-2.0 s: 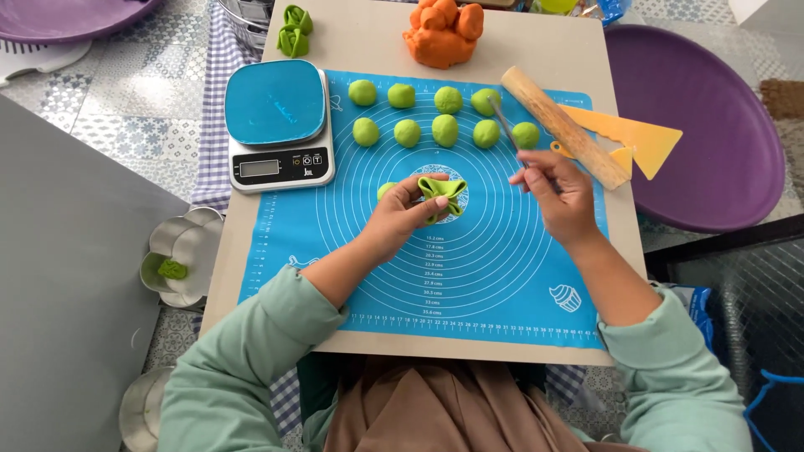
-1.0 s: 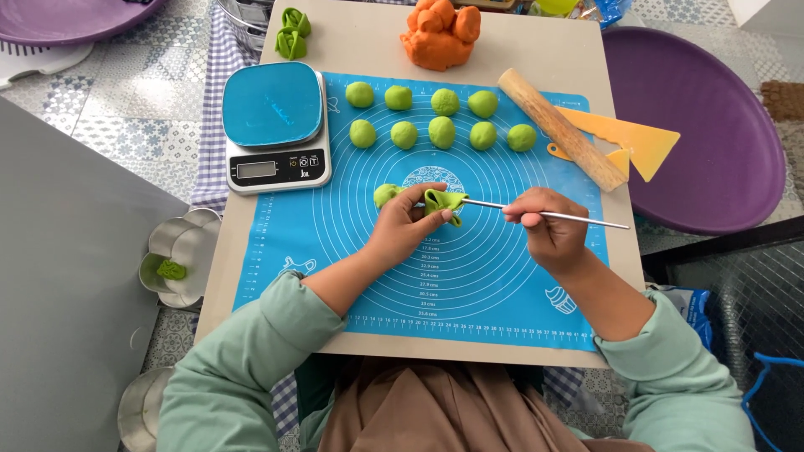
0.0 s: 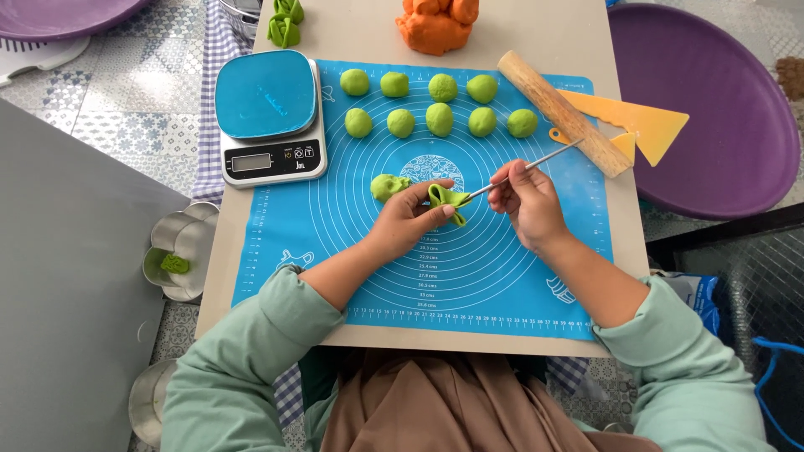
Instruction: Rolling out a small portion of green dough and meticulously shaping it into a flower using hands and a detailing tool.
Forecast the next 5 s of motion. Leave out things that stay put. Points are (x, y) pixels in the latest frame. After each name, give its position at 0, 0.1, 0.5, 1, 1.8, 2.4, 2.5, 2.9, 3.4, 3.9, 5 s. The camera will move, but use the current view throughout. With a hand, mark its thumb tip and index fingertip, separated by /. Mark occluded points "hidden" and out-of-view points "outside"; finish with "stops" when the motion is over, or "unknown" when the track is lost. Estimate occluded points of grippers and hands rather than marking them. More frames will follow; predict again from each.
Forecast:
thin metal detailing stick: (521, 171) (520, 171) (525, 172) (525, 174) (530, 170) (578, 204) (556, 233) (483, 201) (483, 200) (484, 205) (554, 208)
left hand: (452, 210)/(453, 182) (454, 210)/(456, 184) (454, 214)/(455, 181) (457, 218)/(458, 190) (448, 205)/(455, 183) (430, 193)/(440, 175) (430, 197)/(442, 173) (443, 206)/(452, 177) (455, 215)/(463, 177) (456, 213)/(457, 178) (444, 201)/(451, 174)
right hand: (516, 161)/(493, 183) (516, 160)/(494, 183) (523, 163)/(501, 186) (519, 170)/(496, 193) (525, 165)/(499, 188) (569, 203)/(541, 209) (526, 209)/(522, 214) (468, 200)/(471, 199) (464, 212)/(478, 209) (471, 207)/(475, 205) (532, 209)/(512, 208)

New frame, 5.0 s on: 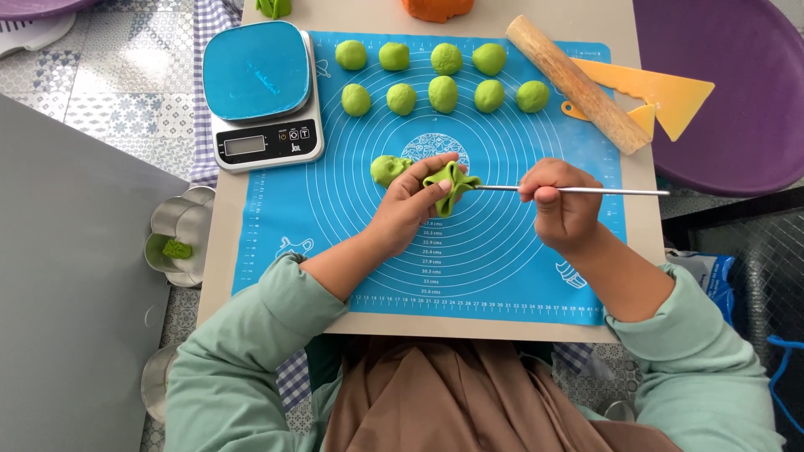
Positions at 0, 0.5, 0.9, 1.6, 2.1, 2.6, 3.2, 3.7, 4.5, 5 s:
folded green dough flower: (452, 185) (446, 180) (450, 183) (448, 181) (447, 184) (457, 188) (465, 205) (466, 211) (465, 212) (463, 216)
thin metal detailing stick: (568, 190) (548, 158) (535, 160) (546, 155) (537, 162) (600, 157) (552, 210) (546, 194) (536, 154) (574, 156)
left hand: (448, 183)/(456, 153) (453, 187)/(451, 147) (454, 185)/(455, 149) (449, 181)/(452, 147) (454, 185)/(455, 149) (465, 208)/(461, 164) (471, 222)/(476, 184) (469, 220)/(475, 183) (471, 220)/(475, 192) (468, 210)/(477, 191)
right hand: (543, 192)/(522, 190) (536, 155)/(509, 172) (533, 147)/(510, 165) (543, 147)/(517, 164) (540, 151)/(517, 169) (591, 163)/(555, 167) (518, 219)/(507, 208) (510, 198)/(508, 209) (527, 143)/(507, 176) (568, 150)/(537, 174)

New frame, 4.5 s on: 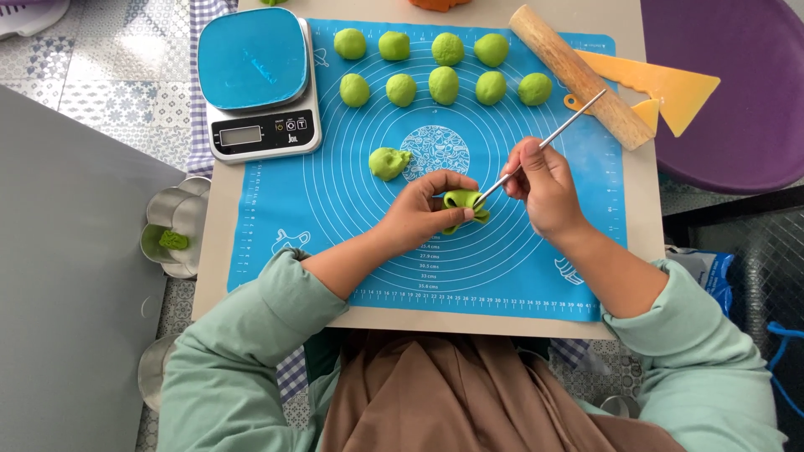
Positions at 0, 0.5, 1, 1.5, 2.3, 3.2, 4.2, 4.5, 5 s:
folded green dough flower: (465, 206) (463, 211) (442, 177) (450, 178) (435, 172) (439, 168) (448, 180) stops
thin metal detailing stick: (539, 148) (578, 151) (500, 263) (546, 230) (534, 177) (522, 229) (510, 230) (520, 227) (535, 209)
left hand: (471, 214)/(476, 187) (468, 205)/(478, 185) (429, 167)/(449, 151) (432, 173)/(450, 151) (432, 170)/(427, 155) (425, 164)/(434, 136) (441, 172)/(447, 150) (452, 181)/(454, 157) (462, 193)/(464, 165)
right hand: (530, 136)/(509, 170) (572, 145)/(539, 169) (470, 266)/(458, 254) (513, 233)/(494, 223) (516, 175)/(490, 182) (495, 231)/(477, 222) (474, 229)/(464, 219) (481, 225)/(470, 215) (493, 210)/(486, 204)

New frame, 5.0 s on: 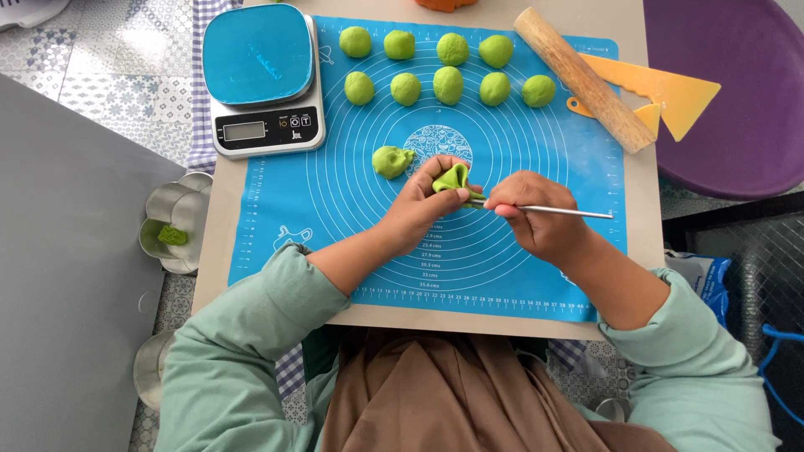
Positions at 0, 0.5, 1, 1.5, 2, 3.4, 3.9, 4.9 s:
folded green dough flower: (456, 183) (460, 185) (458, 181) (461, 178) (464, 187) (469, 205) (475, 207) (454, 179)
thin metal detailing stick: (539, 208) (566, 188) (562, 191) (567, 213) (551, 241) (551, 260) (546, 261) (577, 208)
left hand: (465, 193)/(468, 164) (463, 200)/(467, 147) (458, 190)/(463, 145) (446, 169)/(462, 156) (448, 174)/(470, 160) (465, 194)/(479, 197) (473, 209)/(482, 199) (441, 164)/(458, 165)
right hand: (497, 209)/(490, 204) (530, 191)/(510, 194) (534, 192)/(512, 194) (547, 220)/(517, 212) (517, 250)/(498, 238) (506, 264)/(491, 241) (505, 261)/(496, 241) (547, 229)/(527, 213)

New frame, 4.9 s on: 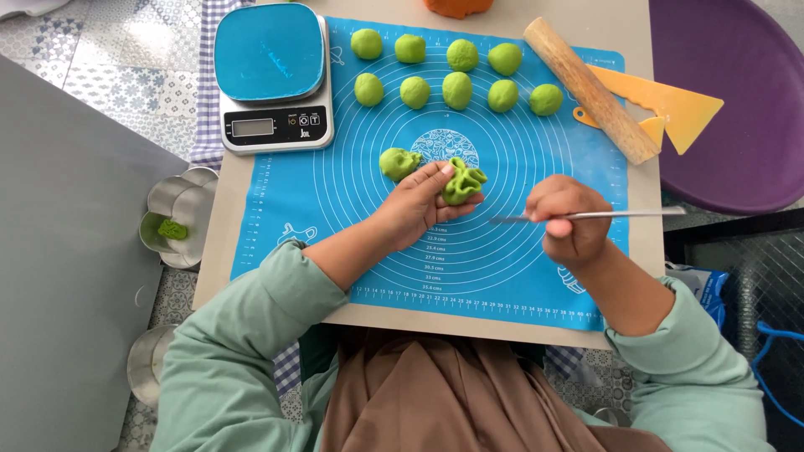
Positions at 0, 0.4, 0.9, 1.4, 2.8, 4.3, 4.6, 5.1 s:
folded green dough flower: (462, 182) (455, 179) (457, 184) (463, 193) (460, 174) (445, 174) stops
thin metal detailing stick: (585, 215) (521, 189) (532, 184) (552, 174) (545, 170) (536, 147) (541, 158) (577, 221)
left hand: (450, 166)/(467, 168) (447, 159)/(457, 167) (457, 170)/(461, 179) (474, 196)/(470, 192) (457, 176)/(466, 159) (463, 195)/(440, 155) (468, 196)/(448, 162) (448, 161)/(457, 171)
right hand: (556, 234)/(535, 218) (492, 200)/(507, 187) (494, 198)/(510, 182) (497, 195)/(508, 181) (497, 178)/(520, 173) (522, 156)/(517, 141) (521, 158)/(514, 150) (556, 235)/(543, 221)

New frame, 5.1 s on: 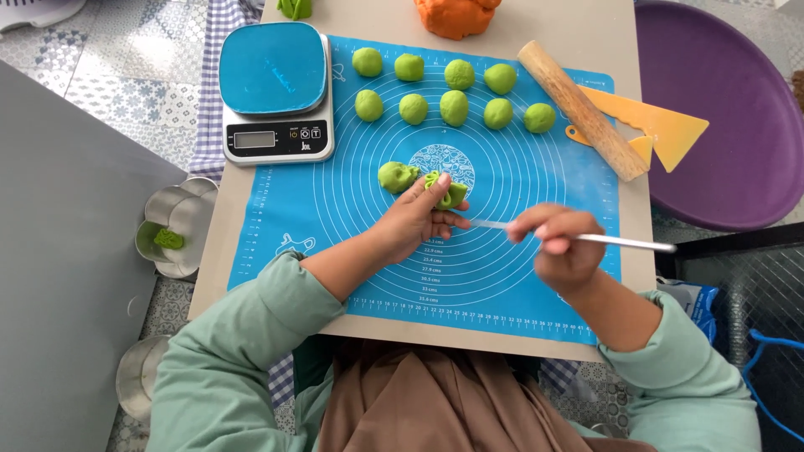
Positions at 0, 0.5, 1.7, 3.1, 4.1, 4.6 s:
folded green dough flower: (446, 192) (463, 207) (472, 218) (465, 212) (479, 230) (478, 232)
thin metal detailing stick: (572, 236) (527, 255) (543, 257) (553, 241) (557, 219) (558, 209)
left hand: (446, 176)/(455, 187) (458, 202)/(471, 189) (466, 201)/(482, 205) (471, 214)/(483, 195) (483, 254)/(496, 209) (485, 250)/(496, 220)
right hand: (551, 250)/(538, 236) (491, 257)/(503, 254) (506, 257)/(519, 254) (520, 250)/(551, 233) (525, 231)/(541, 219) (527, 223)/(542, 210)

